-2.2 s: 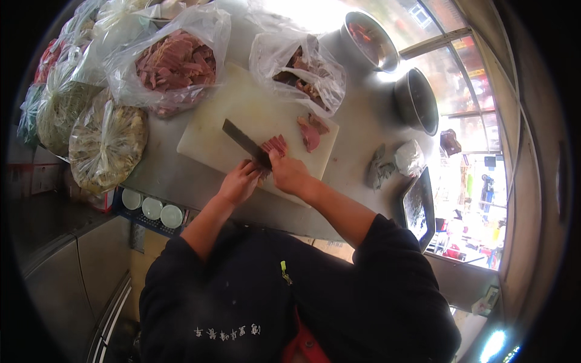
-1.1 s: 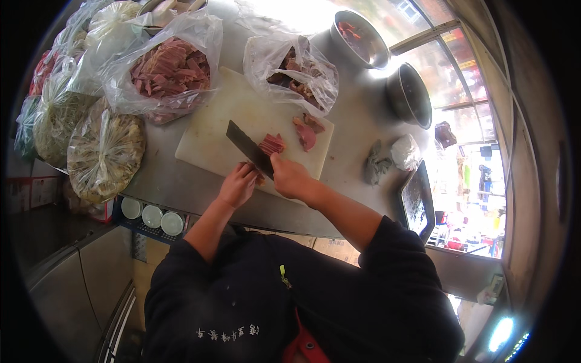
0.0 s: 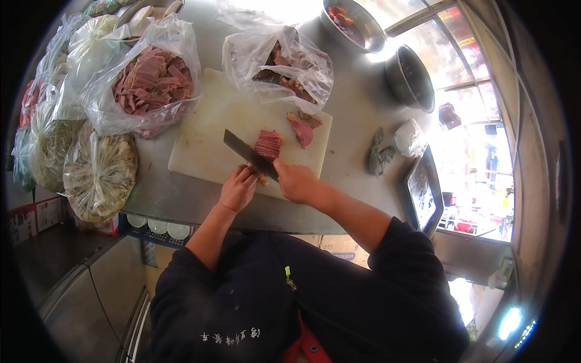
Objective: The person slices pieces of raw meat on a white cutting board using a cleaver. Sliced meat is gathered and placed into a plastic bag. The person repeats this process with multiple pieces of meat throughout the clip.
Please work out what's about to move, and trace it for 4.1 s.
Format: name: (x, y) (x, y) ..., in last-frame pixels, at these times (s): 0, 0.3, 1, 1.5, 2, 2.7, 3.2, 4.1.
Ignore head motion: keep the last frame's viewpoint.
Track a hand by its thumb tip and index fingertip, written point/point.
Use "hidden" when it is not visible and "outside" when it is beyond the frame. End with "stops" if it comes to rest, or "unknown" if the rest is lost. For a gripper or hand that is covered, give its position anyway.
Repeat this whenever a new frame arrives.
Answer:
cleaver with dark blade: (251, 154) (247, 157) (238, 142) (251, 156) (238, 144) (298, 186) (255, 184) (289, 189)
left hand: (255, 180)/(260, 174) (254, 179)/(257, 173) (256, 175)/(259, 171) (257, 180)/(264, 175) (255, 183)/(255, 177) (266, 182)/(283, 145) (267, 171)/(268, 141) (257, 152)/(261, 139)
right hand: (281, 178)/(280, 168) (278, 184)/(276, 173) (269, 167)/(269, 155) (280, 183)/(279, 171) (262, 174)/(263, 162) (293, 208)/(297, 204) (246, 200)/(253, 192) (284, 219)/(290, 213)

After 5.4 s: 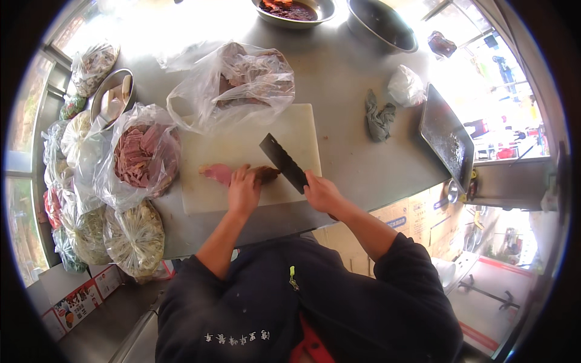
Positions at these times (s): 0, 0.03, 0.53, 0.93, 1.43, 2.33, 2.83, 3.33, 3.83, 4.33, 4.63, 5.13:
cleaver with dark blade: (284, 163) (284, 164) (274, 161) (265, 157) (254, 153) (250, 155) (251, 161) (248, 158) (256, 162) (265, 165) (265, 164) (255, 165)
small brownish piece of meat: (264, 174) (267, 174) (268, 177) (268, 176) (264, 179) (262, 182) (267, 176) (269, 173) (279, 164) stops
pink wedge of meat: (219, 172) (219, 172) (219, 172) (219, 172) (219, 172) (219, 172) (219, 172) (219, 172) (220, 174) (235, 185) (237, 178) (258, 185)
left hand: (259, 182)/(262, 171) (261, 183)/(267, 172) (273, 184)/(275, 176) (272, 185)/(275, 178) (267, 182)/(270, 176) (265, 188)/(270, 183) (263, 188)/(267, 183) (261, 186)/(265, 182) (221, 179)/(224, 161) (233, 203)/(238, 192) (241, 194)/(238, 181) (253, 190)/(259, 184)
right hand: (307, 187)/(310, 179) (306, 187)/(309, 179) (299, 184)/(298, 173) (291, 183)/(290, 171) (282, 175)/(281, 164) (277, 186)/(277, 174) (279, 187)/(279, 174) (273, 179)/(274, 166) (273, 190)/(279, 177) (285, 190)/(288, 181) (286, 192)/(288, 183) (284, 188)/(284, 180)

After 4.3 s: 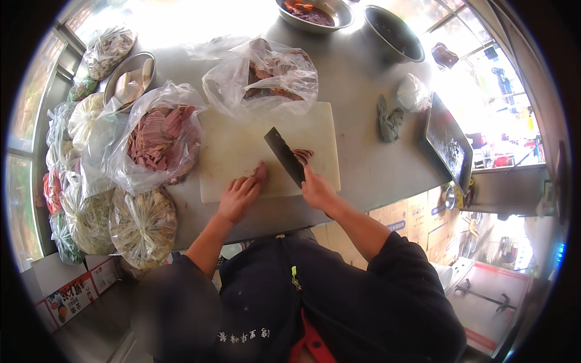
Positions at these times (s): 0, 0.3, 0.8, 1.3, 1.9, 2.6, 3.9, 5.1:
cleaver with dark blade: (286, 157) (286, 157) (277, 156) (271, 154) (266, 151) (263, 150) (256, 154) (252, 160)
pink wedge of meat: (258, 174) (258, 168) (280, 176) (279, 175) (282, 171) (280, 164) stops
left hand: (252, 193)/(258, 182) (260, 185)/(258, 172) (273, 181)/(279, 176) (277, 183)/(281, 177) (277, 184)/(282, 180) (274, 182)/(278, 177) (270, 184)/(275, 180) (268, 187)/(272, 183)
right hand: (304, 183)/(307, 174) (305, 184)/(308, 175) (305, 180)/(305, 172) (301, 177)/(298, 167) (292, 179)/(293, 167) (291, 175)/(291, 165) (285, 184)/(283, 172) (284, 188)/(282, 176)

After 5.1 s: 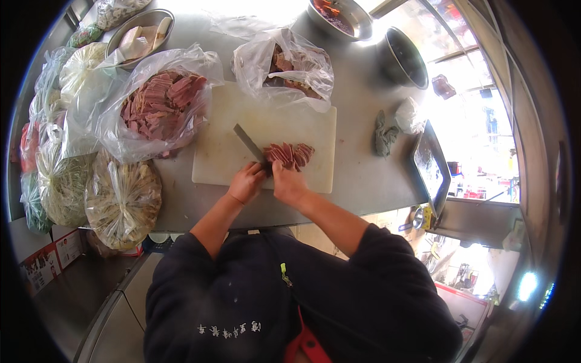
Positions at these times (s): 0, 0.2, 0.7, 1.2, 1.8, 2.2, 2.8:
cleaver with dark blade: (251, 147) (253, 145) (248, 143) (333, 171) (274, 177) (193, 147) (281, 157)
small brownish piece of meat: (303, 153) (303, 153) (303, 153) (303, 153) (274, 153) hidden hidden
pink wedge of meat: (277, 156) (278, 151) (278, 155) (276, 152) (261, 148) (138, 106) hidden
left hand: (262, 178)/(266, 174) (261, 180)/(265, 175) (261, 182)/(265, 176) (263, 153)/(262, 145) (279, 165)/(265, 139) (161, 99)/(144, 81) (214, 120)/(211, 97)
right hand: (279, 182)/(279, 169) (279, 171)/(279, 159) (269, 176)/(273, 163) (331, 190)/(337, 191) (273, 192)/(280, 185) (211, 169)/(212, 160) (303, 169)/(306, 160)

